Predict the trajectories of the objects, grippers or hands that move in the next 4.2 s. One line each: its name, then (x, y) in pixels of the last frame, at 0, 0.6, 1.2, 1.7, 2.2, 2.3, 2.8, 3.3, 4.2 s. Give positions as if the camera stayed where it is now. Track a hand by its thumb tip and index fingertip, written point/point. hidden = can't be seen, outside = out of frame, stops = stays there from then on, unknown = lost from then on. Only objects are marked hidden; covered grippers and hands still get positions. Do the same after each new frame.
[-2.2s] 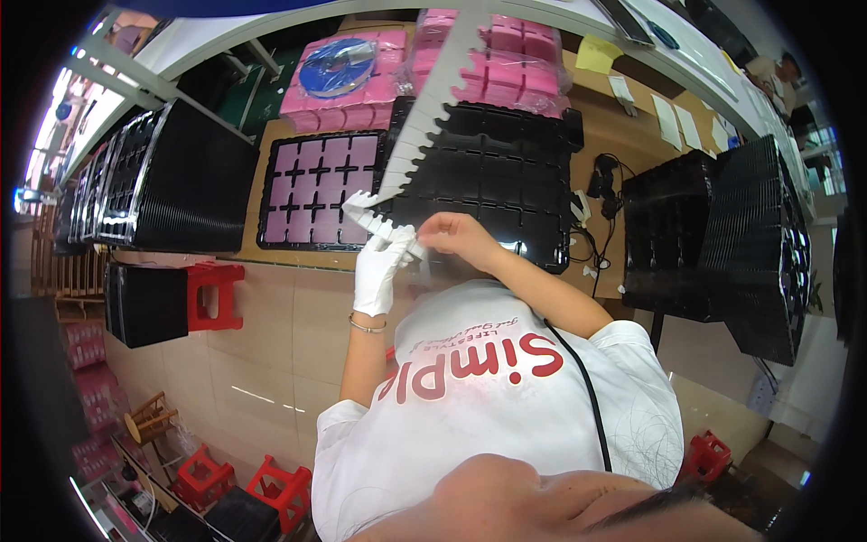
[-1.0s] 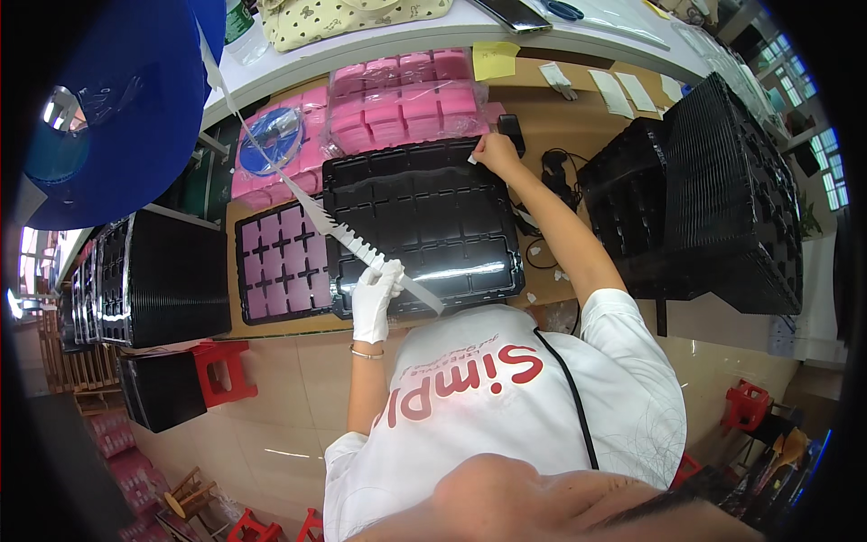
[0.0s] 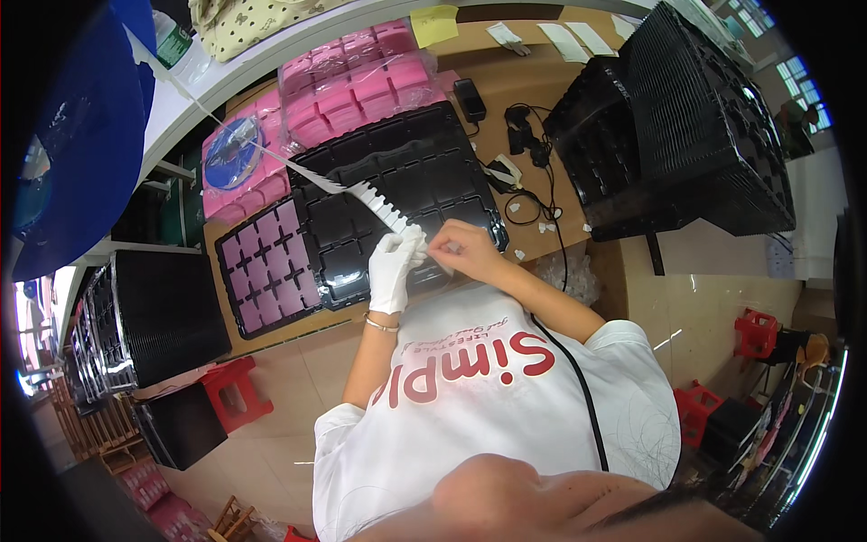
white notched adhesive tape strip: (359, 191) (361, 195) (354, 203) (326, 220) (276, 230) (278, 229) (278, 174) (321, 205) (321, 205)
pink foam grid sheet: hidden hidden hidden hidden (353, 94) (352, 93) (345, 100) (375, 150) (374, 143)
small white adhesive tab: (425, 248) (471, 232) (591, 277) (587, 229) hidden hidden hidden hidden hidden
left hand: (414, 230)/(416, 239) (423, 235)/(422, 242) (403, 246)/(403, 251) (374, 286)/(373, 280) (379, 342)/(372, 336) (379, 347)/(373, 341) (305, 193)/(319, 179) (290, 162)/(322, 151) (289, 172)/(339, 143)
right hand: (434, 254)/(434, 248) (476, 228)/(482, 225) (592, 270)/(595, 272) (583, 245)/(586, 247) (372, 99)/(365, 96) (373, 99)/(369, 94) (363, 90)/(364, 85) (440, 113)/(440, 116) (414, 89)/(407, 96)

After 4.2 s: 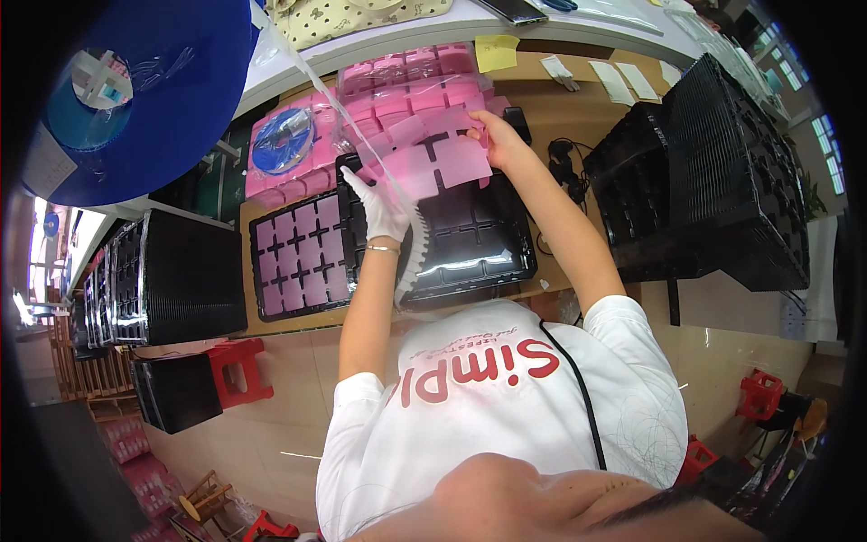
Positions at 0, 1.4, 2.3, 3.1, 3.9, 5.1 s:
black plastic tray: (436, 213) (436, 213) (436, 213) (436, 213) (431, 212) (312, 254)
pink foam grid sheet: (424, 156) (435, 189) (431, 213) (432, 214) (431, 212) (311, 255)
left hand: (341, 168)/(392, 150) (382, 238)/(384, 244) (365, 273)/(364, 294) (331, 237)/(312, 234) (356, 289)/(339, 278) (267, 310)/(257, 321)
right hand: (469, 111)/(462, 116) (488, 174)/(485, 177) (512, 246)/(516, 228) (533, 182)/(538, 180) (528, 266)/(523, 240) (525, 239)/(529, 209)

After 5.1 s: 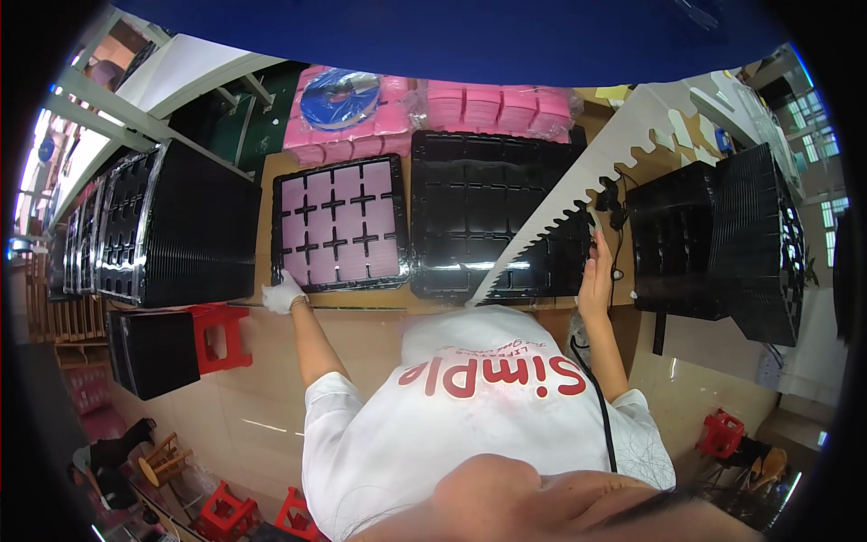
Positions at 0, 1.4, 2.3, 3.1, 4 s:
white notched adhesive tape strip: (558, 201) (520, 195) (466, 161) (469, 177) (451, 198)
left hand: (278, 278)/(265, 289) (442, 248)/(443, 241) (398, 246)/(401, 241) (398, 236)/(404, 247) (393, 266)/(393, 277)
right hand: (592, 259)/(599, 232) (483, 282)/(476, 281) (433, 158)/(438, 152) (440, 264)/(438, 262) (435, 259)/(439, 253)

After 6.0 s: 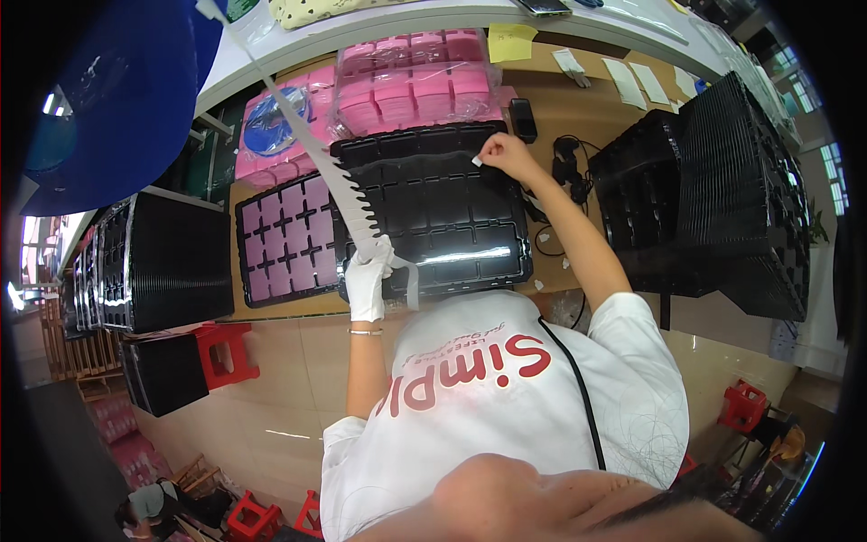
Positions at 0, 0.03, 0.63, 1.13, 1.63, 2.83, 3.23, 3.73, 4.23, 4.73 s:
white notched adhesive tape strip: (341, 190) (344, 189) (359, 196) (362, 213) (378, 208) (409, 174) (419, 171) (427, 175) (320, 190) (282, 212)
small white adhesive tab: hidden hidden (430, 257) (503, 249) (604, 302) hidden hidden hidden hidden hidden
left hand: (388, 242)/(387, 242) (388, 242)/(388, 241) (419, 238)/(420, 247) (428, 247)/(427, 257) (435, 247)/(433, 266) (495, 240)/(496, 238) (498, 238)/(500, 240) (499, 232)/(499, 233) (412, 278)/(410, 290) (363, 348)/(363, 344)
right hand: (482, 155)/(484, 153) (482, 158)/(482, 158) (438, 255)/(440, 249) (506, 249)/(511, 246) (607, 303)/(613, 298) (519, 275)/(512, 263) (502, 269)/(504, 251) (509, 267)/(507, 256) (488, 284)/(484, 275) (436, 97)/(431, 88)

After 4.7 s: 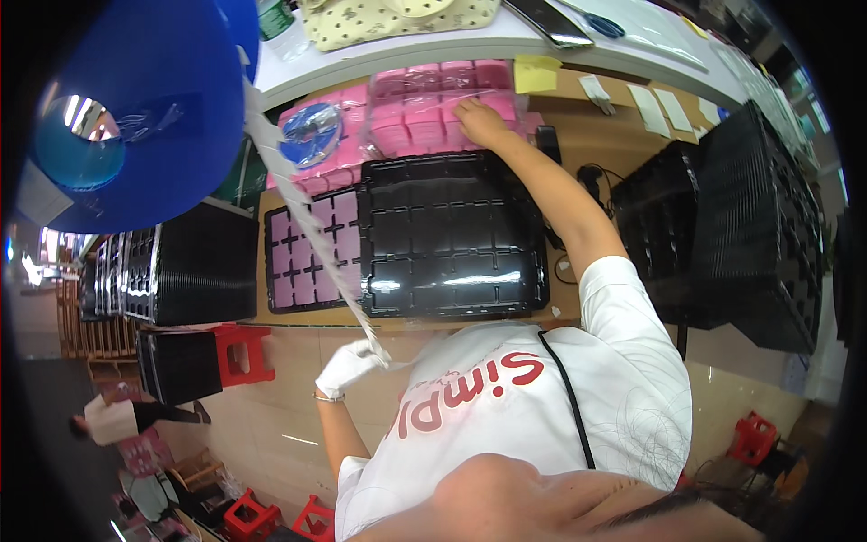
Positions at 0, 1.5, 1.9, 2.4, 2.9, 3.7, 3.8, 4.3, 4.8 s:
white notched adhesive tape strip: (312, 230) (374, 227) stops
black plastic tray: (451, 233) (451, 233) (451, 233) (451, 233) (451, 233) (450, 232) (449, 232) (341, 211) (320, 258)
pink foam grid sheet: (440, 115) (451, 196) (451, 230) (449, 230) (452, 229) (449, 232) (448, 233) (342, 210) (320, 257)
left hand: (380, 363)/(381, 359) (383, 220)/(376, 237) (379, 287)/(374, 303) (370, 273)/(340, 263) (396, 210)/(380, 188) (366, 277)/(345, 274) (370, 278)/(365, 279) (268, 258)/(257, 255) (265, 285)/(258, 285)
right hand: (462, 123)/(457, 114) (517, 216)/(528, 201) (523, 279)/(536, 260) (543, 267)/(557, 251) (507, 193)/(513, 170) (543, 266)/(557, 243) (547, 263)/(560, 242) (558, 251)/(571, 226) (551, 268)/(563, 243)

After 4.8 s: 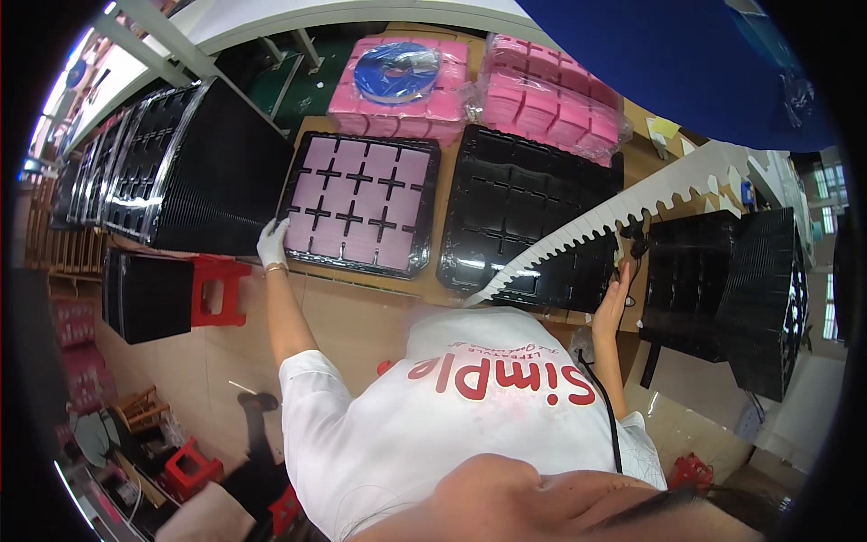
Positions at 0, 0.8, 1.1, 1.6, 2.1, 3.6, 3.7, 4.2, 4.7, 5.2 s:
white notched adhesive tape strip: (589, 222) (589, 222) (612, 212) (578, 190) (532, 156) (492, 181) (497, 186) (524, 188) (596, 194) (586, 176)
small white adhesive tab: hidden hidden hidden hidden hidden (463, 260) (463, 259) (488, 255) hidden hidden
small white adhesive tab: hidden hidden hidden hidden hidden hidden hidden hidden (498, 252) (584, 182)
left hand: (289, 218)/(277, 217) (428, 229)/(431, 208) (510, 272)/(508, 256) (468, 234)/(464, 235) (430, 222)/(426, 222) (409, 232)/(406, 233) (411, 234)/(408, 234) (429, 234)/(427, 238) (484, 229)/(478, 232) (497, 225)/(491, 230)
right hand: (616, 282)/(626, 263) (602, 281)/(612, 261) (533, 268)/(526, 260) (509, 279)/(510, 274) (477, 149)/(482, 149) (466, 258)/(470, 254) (466, 255)/(471, 251) (491, 243)/(482, 240) (503, 261)/(507, 259) (585, 180)/(591, 181)

